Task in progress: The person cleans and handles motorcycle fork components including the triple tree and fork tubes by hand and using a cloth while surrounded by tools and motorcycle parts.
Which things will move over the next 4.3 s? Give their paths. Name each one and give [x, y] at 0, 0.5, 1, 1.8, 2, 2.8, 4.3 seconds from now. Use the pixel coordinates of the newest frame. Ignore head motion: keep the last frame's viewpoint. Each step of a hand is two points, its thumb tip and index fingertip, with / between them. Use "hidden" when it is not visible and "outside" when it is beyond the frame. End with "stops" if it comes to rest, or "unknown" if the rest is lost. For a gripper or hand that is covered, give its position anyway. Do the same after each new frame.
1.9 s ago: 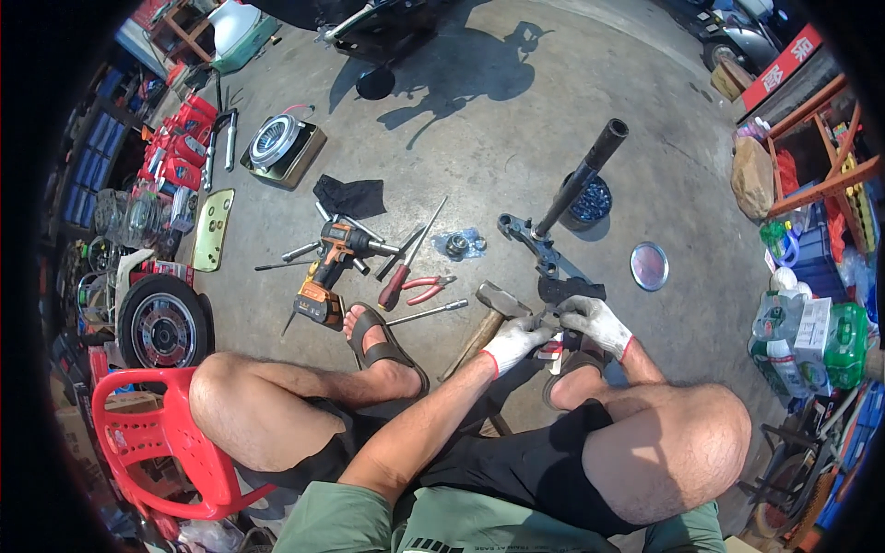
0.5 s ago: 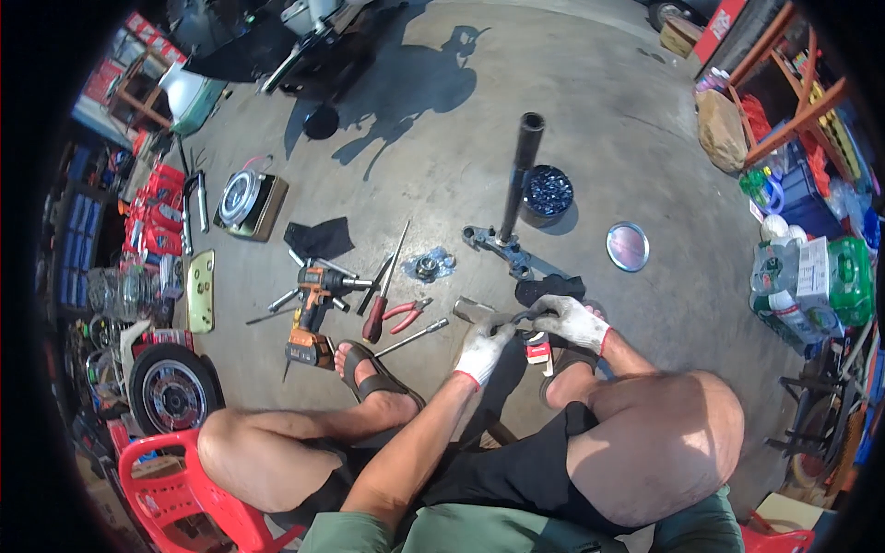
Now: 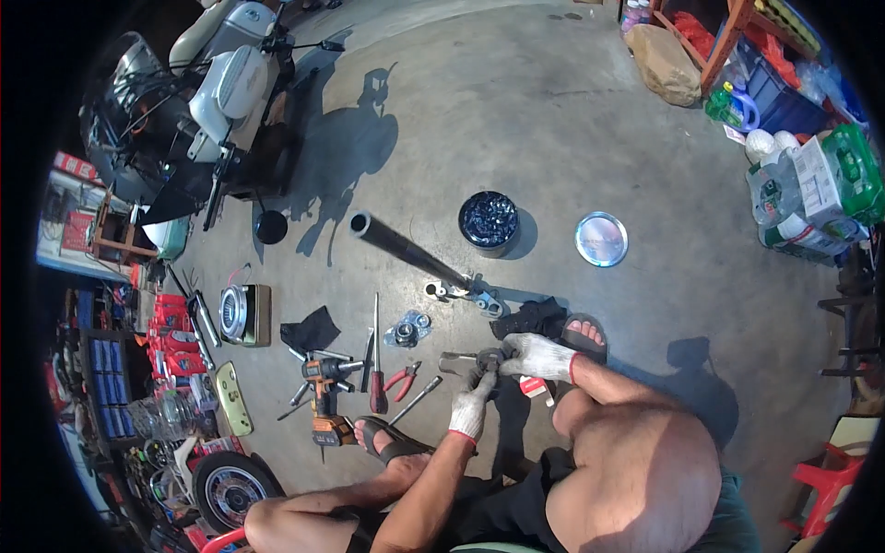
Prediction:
small metal bearing ring: [491, 358] [495, 344] [554, 283] stops
white work glove with red cuff: [538, 357] [541, 358] [584, 313] [612, 325] [626, 321] [387, 300] [456, 333]
left hand: [490, 374]/[491, 364] [494, 359]/[495, 354] [493, 358]/[495, 351] [482, 359]/[485, 351] [471, 357]/[475, 347] [350, 339]/[367, 315] [388, 350]/[406, 348]
right hand: [502, 369]/[507, 359] [504, 356]/[513, 348] [554, 295]/[555, 291] [591, 300]/[596, 304] [609, 304]/[610, 306] [334, 334]/[336, 329] [435, 369]/[433, 354]

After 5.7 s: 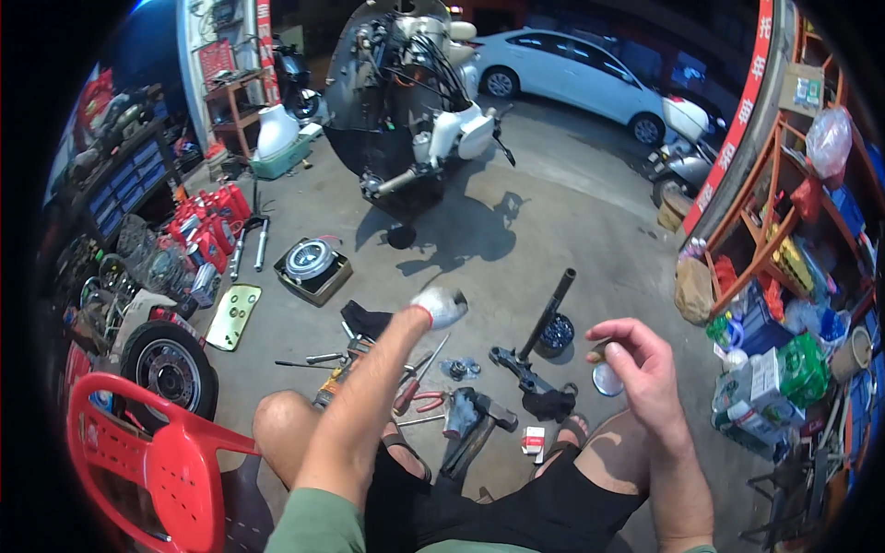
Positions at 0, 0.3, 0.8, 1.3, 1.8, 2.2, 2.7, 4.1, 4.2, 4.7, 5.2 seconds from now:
crumpled black cloth: [549, 404] [549, 404] [549, 404] [549, 404] [549, 404] [549, 404] [549, 404] [544, 403] [539, 403] [537, 397] [494, 376]
left hand: [463, 305]/[458, 302] [406, 240]/[403, 235] [518, 290]/[509, 284] [652, 358]/[656, 379] [558, 353]/[569, 365] [404, 397]/[413, 401] [318, 388]/[320, 386] [425, 305]/[419, 309] [418, 306]/[413, 310] [425, 309]/[419, 311] [428, 309]/[420, 313]
right hand: [609, 347]/[594, 334] [616, 320]/[605, 314] [703, 409]/[699, 401] [676, 437]/[674, 433] [610, 424]/[611, 417] [630, 398]/[627, 390] [567, 377]/[570, 376] [561, 391]/[560, 390] [553, 402]/[556, 398] [548, 411]/[547, 403] [495, 392]/[498, 388]

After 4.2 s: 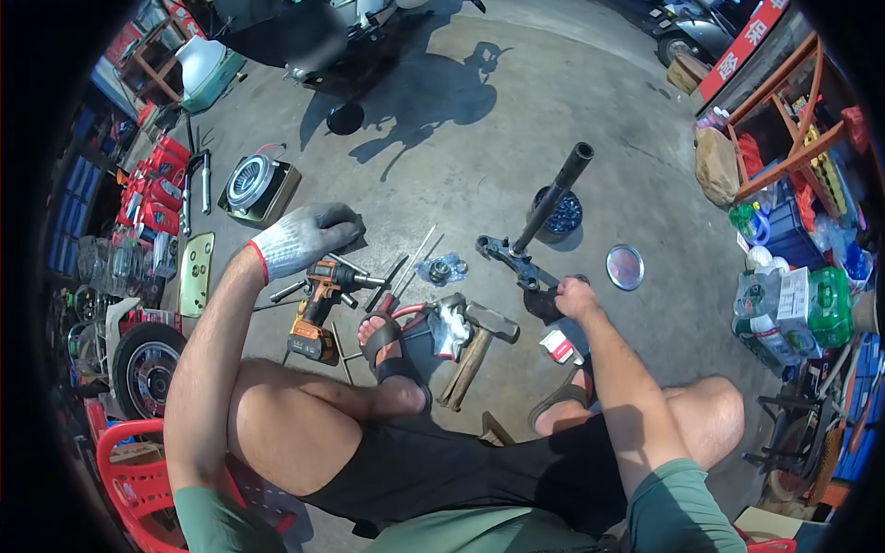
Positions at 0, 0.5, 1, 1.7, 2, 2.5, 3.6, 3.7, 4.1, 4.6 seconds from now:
crumpled black cloth: [542, 304] [539, 301] [482, 284] [488, 269] [499, 281] stops
left hand: [352, 228]/[352, 229] [362, 229]/[361, 227] [365, 228]/[363, 230] [370, 233]/[367, 231] [385, 225]/[384, 220] [387, 232]/[387, 232] [404, 226]/[401, 227] [402, 226]/[400, 227] [393, 227]/[393, 227] [393, 225]/[392, 227]
right hand: [560, 299]/[562, 293] [554, 311]/[552, 302] [488, 294]/[491, 289] [508, 295]/[509, 288] [484, 293]/[483, 288] [557, 291]/[542, 271] [548, 307]/[531, 282] [549, 308]/[532, 283] unknown

